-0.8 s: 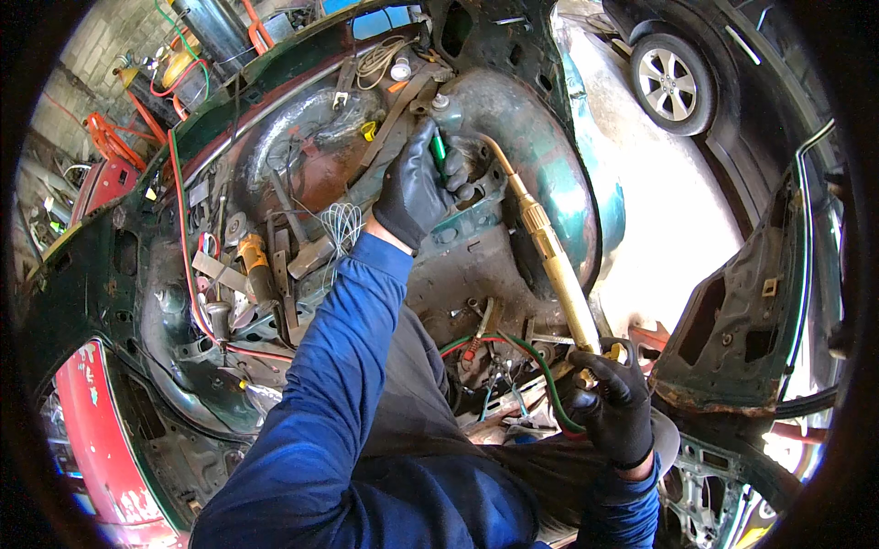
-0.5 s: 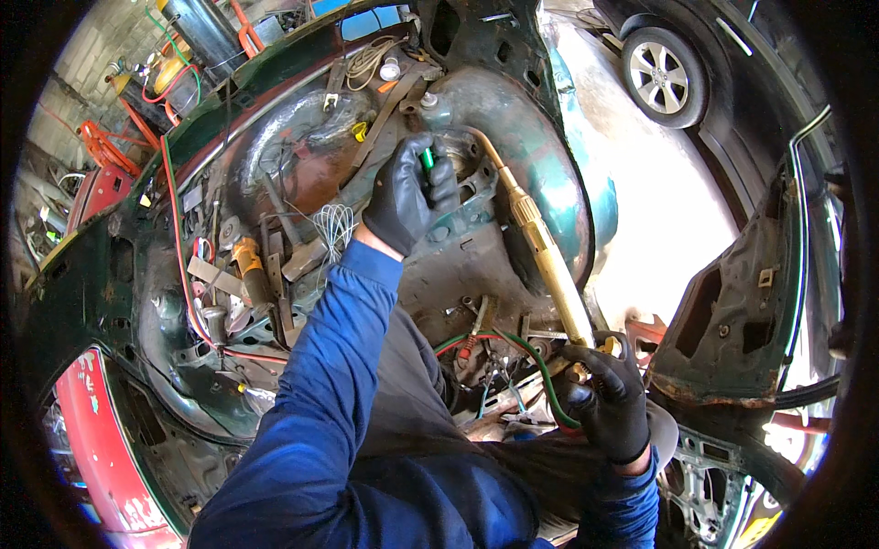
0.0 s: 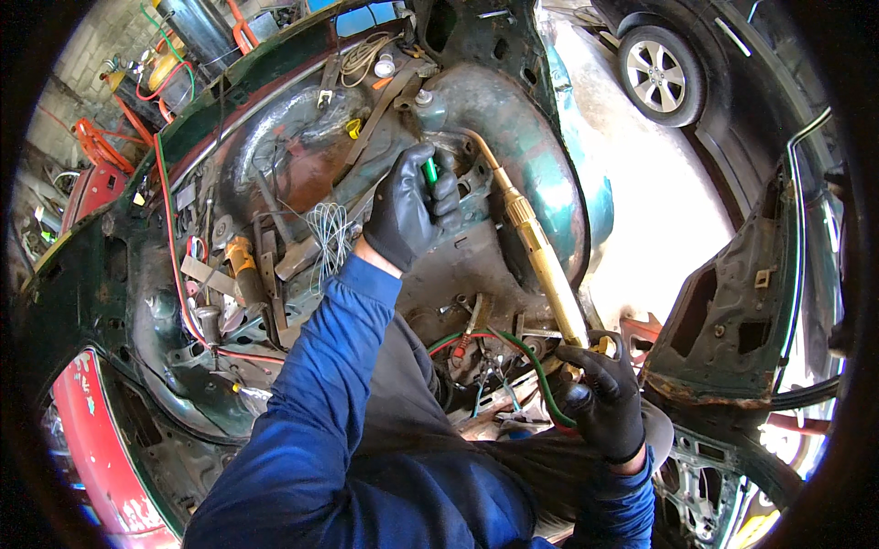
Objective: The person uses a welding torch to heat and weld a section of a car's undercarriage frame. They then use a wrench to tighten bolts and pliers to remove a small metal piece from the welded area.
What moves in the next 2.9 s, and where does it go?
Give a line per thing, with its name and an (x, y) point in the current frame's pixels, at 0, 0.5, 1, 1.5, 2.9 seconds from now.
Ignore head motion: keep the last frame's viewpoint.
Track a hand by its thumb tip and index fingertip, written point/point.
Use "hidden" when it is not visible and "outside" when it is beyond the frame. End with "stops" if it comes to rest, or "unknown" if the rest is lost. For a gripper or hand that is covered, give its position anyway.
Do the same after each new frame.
brass welding torch: (534, 243) (534, 238) (532, 235) (566, 226) (562, 188)
green lighter: (430, 172) (430, 170) (468, 212) (547, 241) hidden
left hand: (415, 134)/(443, 164) (410, 134)/(443, 164) (471, 193)/(492, 207) (576, 242)/(564, 254) (566, 304)/(584, 271)
right hand: (564, 391)/(563, 352) (564, 386)/(565, 353) (563, 382)/(562, 351) (612, 334)/(611, 316) (615, 270)/(621, 270)

